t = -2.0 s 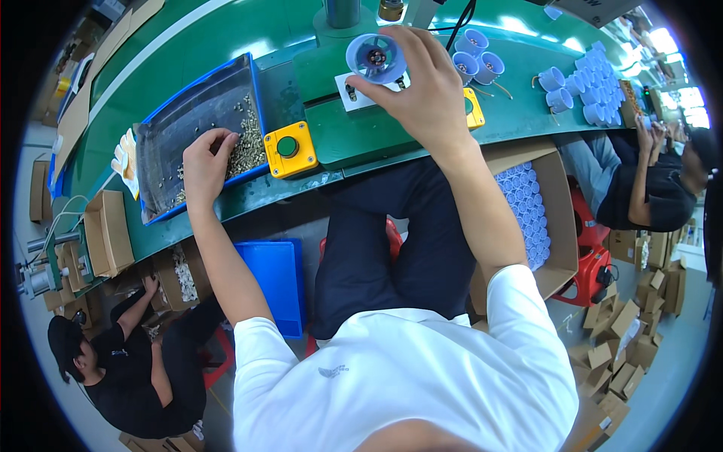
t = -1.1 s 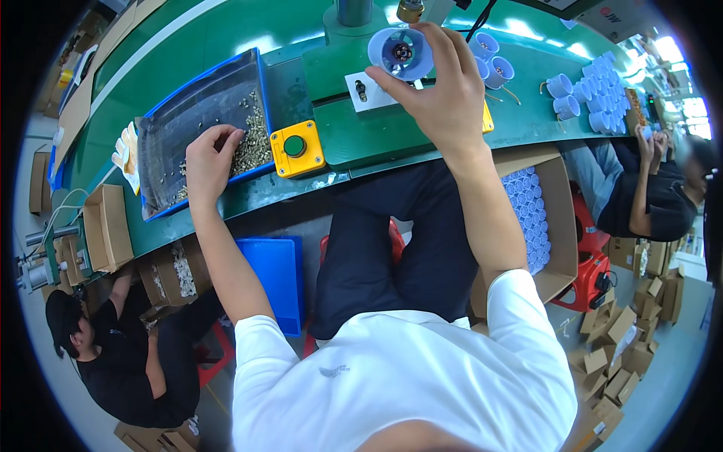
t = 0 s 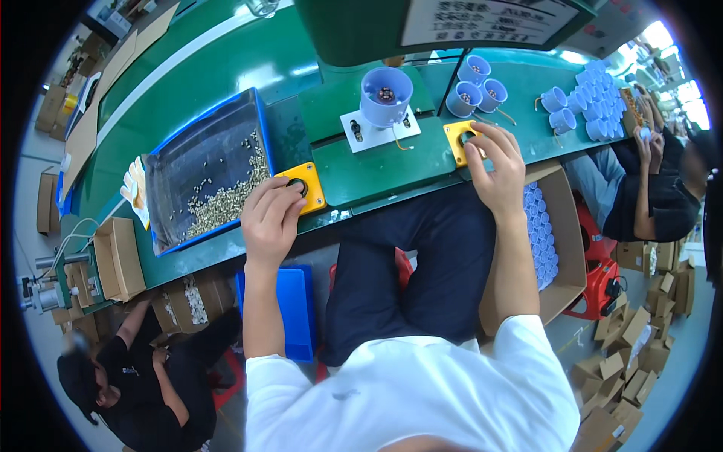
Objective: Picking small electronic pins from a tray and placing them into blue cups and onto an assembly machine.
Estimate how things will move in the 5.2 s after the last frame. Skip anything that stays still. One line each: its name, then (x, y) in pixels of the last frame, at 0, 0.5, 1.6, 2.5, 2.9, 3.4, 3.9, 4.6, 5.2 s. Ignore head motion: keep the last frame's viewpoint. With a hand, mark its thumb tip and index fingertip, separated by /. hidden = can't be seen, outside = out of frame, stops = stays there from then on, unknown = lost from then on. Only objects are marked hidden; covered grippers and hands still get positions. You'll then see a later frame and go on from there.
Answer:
blue plastic cup with wire: (385, 96) (385, 96) (385, 96) (385, 96) (385, 96) (385, 96) (385, 96) (385, 96) (533, 107)
left hand: (300, 198)/(296, 194) (256, 175)/(252, 173) (338, 88)/(328, 83) (378, 90)/(373, 82) (309, 191)/(300, 182) (247, 180)/(231, 171) (259, 173)/(255, 169) (252, 175)/(249, 169) (252, 169)/(248, 165)
right hand: (468, 145)/(474, 140) (449, 153)/(458, 127) (465, 145)/(464, 129) (474, 144)/(464, 131) (468, 149)/(467, 136) (464, 161)/(469, 134) (471, 151)/(471, 131) (455, 157)/(462, 134) (489, 106)/(511, 86)

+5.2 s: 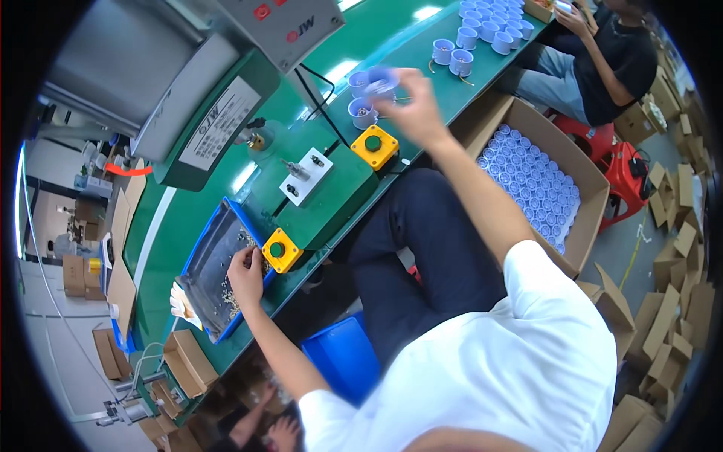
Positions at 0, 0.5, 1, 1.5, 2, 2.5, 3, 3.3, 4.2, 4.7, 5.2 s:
blue plastic cup with wire: (380, 85) (327, 50) (327, 50) (327, 50) (327, 50) (327, 50) hidden hidden hidden hidden hidden
blue plastic cup with wire: (380, 95) (380, 95) (388, 85) (282, 158) (278, 153) (286, 161) stops
left hand: (256, 249)/(253, 248) (259, 249)/(256, 248) (261, 258)/(258, 255) (246, 258)/(243, 254) (277, 260)/(278, 246) (272, 267)/(279, 249) (238, 249)/(236, 244) (242, 251)/(238, 244) (261, 198)/(255, 190) (284, 158)/(273, 156) (277, 217)/(271, 208)
right hand: (373, 104)/(381, 76) (408, 86)/(416, 72) (373, 104)/(382, 81) (284, 178)/(281, 135) (281, 170)/(276, 125) (371, 138)/(375, 131) (375, 150)/(372, 147) (384, 153)/(380, 149) (380, 161)/(372, 149) (380, 165)/(369, 147) (375, 156)/(377, 140)

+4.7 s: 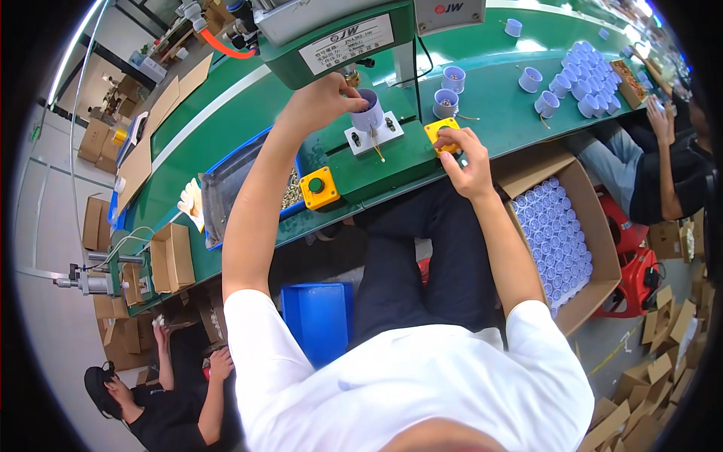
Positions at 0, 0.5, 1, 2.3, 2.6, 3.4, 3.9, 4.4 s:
blue plastic cup with wire: (365, 111) (365, 111) (365, 111) (358, 90) (404, 95) (443, 35) stops
blue plastic cup with wire: (453, 79) (453, 79) (453, 79) (453, 79) (453, 79) (453, 79) (404, 104) (362, 105)
left hand: (364, 105)/(353, 100) (329, 155)/(327, 144) (277, 177)/(275, 171) (273, 181)/(272, 180) stops
right hand: (445, 152)/(443, 133) (444, 143)/(451, 130) (437, 137)/(445, 119) (347, 114)/(369, 77) (395, 110)/(415, 77) (463, 91)/(477, 72) (397, 119)/(416, 80) (353, 127)/(367, 85)

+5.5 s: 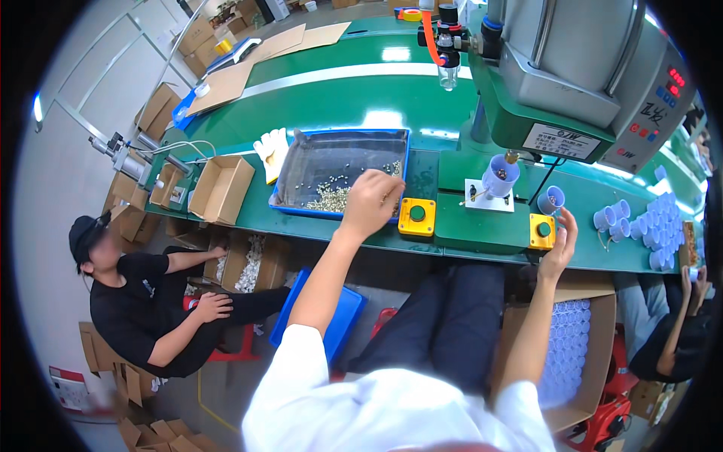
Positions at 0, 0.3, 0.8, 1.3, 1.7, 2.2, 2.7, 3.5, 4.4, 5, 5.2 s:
blue plastic cup with wire: (499, 176) (499, 176) (499, 176) (499, 176) (499, 176) (499, 176) (499, 176) (499, 176) (598, 213) (589, 157) (589, 157)
left hand: (403, 192)/(401, 188) (396, 185)/(397, 179) (396, 192)/(397, 183) (466, 163)/(465, 156) (498, 173)/(490, 164) (421, 206)/(422, 201) (375, 191)/(372, 183) (359, 198)/(354, 196) (368, 188)/(364, 188) (367, 189)/(363, 189) (373, 185)/(369, 185)
right hand: (563, 227)/(562, 211) (553, 222)/(548, 212) (553, 224)/(548, 213) (550, 218)/(546, 208) (548, 222)/(545, 213) (541, 232)/(544, 225) (536, 230)/(541, 214) (531, 229)/(536, 218) (579, 208)/(597, 202) (557, 213)/(575, 194) (556, 200)/(572, 185)

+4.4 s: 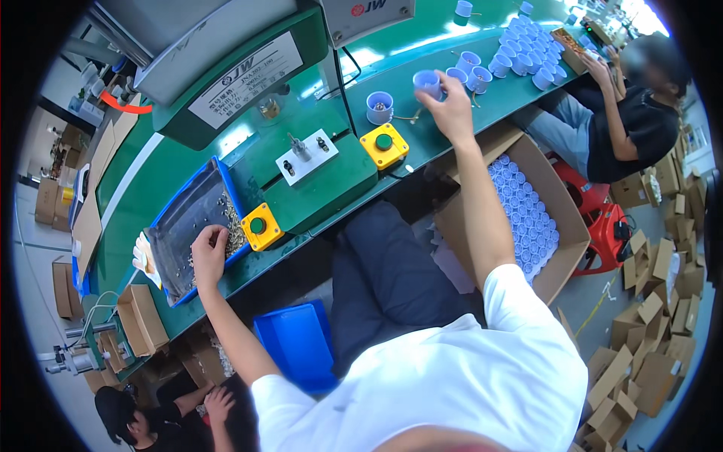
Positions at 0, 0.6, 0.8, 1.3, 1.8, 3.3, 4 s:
blue plastic cup with wire: (427, 86) (364, 45) (364, 45) (364, 45) (364, 45) hidden hidden
blue plastic cup with wire: (380, 107) (380, 107) (377, 99) (284, 135) (284, 129) (290, 139) (290, 139)
left hand: (223, 232)/(221, 233) (223, 233)/(221, 234) (223, 226)/(222, 228) (215, 226)/(215, 231) (219, 225)/(218, 229) (236, 211)/(231, 204) (283, 130)/(273, 128)
right hand: (414, 94)/(430, 75) (395, 115)/(402, 85) (383, 105)/(391, 79) (284, 160)/(292, 113) (282, 144)/(301, 104) (392, 129)/(385, 123) (389, 133)/(383, 125)

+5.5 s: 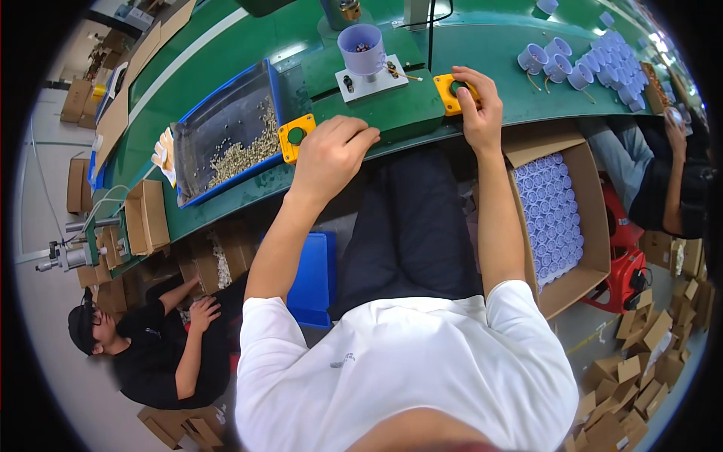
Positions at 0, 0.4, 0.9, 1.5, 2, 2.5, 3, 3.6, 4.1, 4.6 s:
blue plastic cup with wire: (361, 50) (361, 50) (361, 50) (361, 50) (361, 50) (361, 50) (361, 50) (468, 34) outside outside
left hand: (374, 141)/(372, 131) (339, 48)/(333, 38) (364, 43)/(356, 40) (309, 136)/(305, 133) (221, 155)/(217, 164) (253, 136)/(252, 131) (233, 134)/(235, 127) (232, 137)/(233, 130) (238, 136)/(239, 129) (237, 135)/(239, 128)
right hand: (458, 88)/(456, 77) (458, 88)/(456, 77) (461, 87)/(456, 76) (462, 92)/(462, 81) (473, 92)/(459, 74) (470, 95)/(457, 78) (455, 79)/(469, 60) (460, 45)/(481, 32) (481, 71)/(497, 53) (511, 69)/(522, 55)

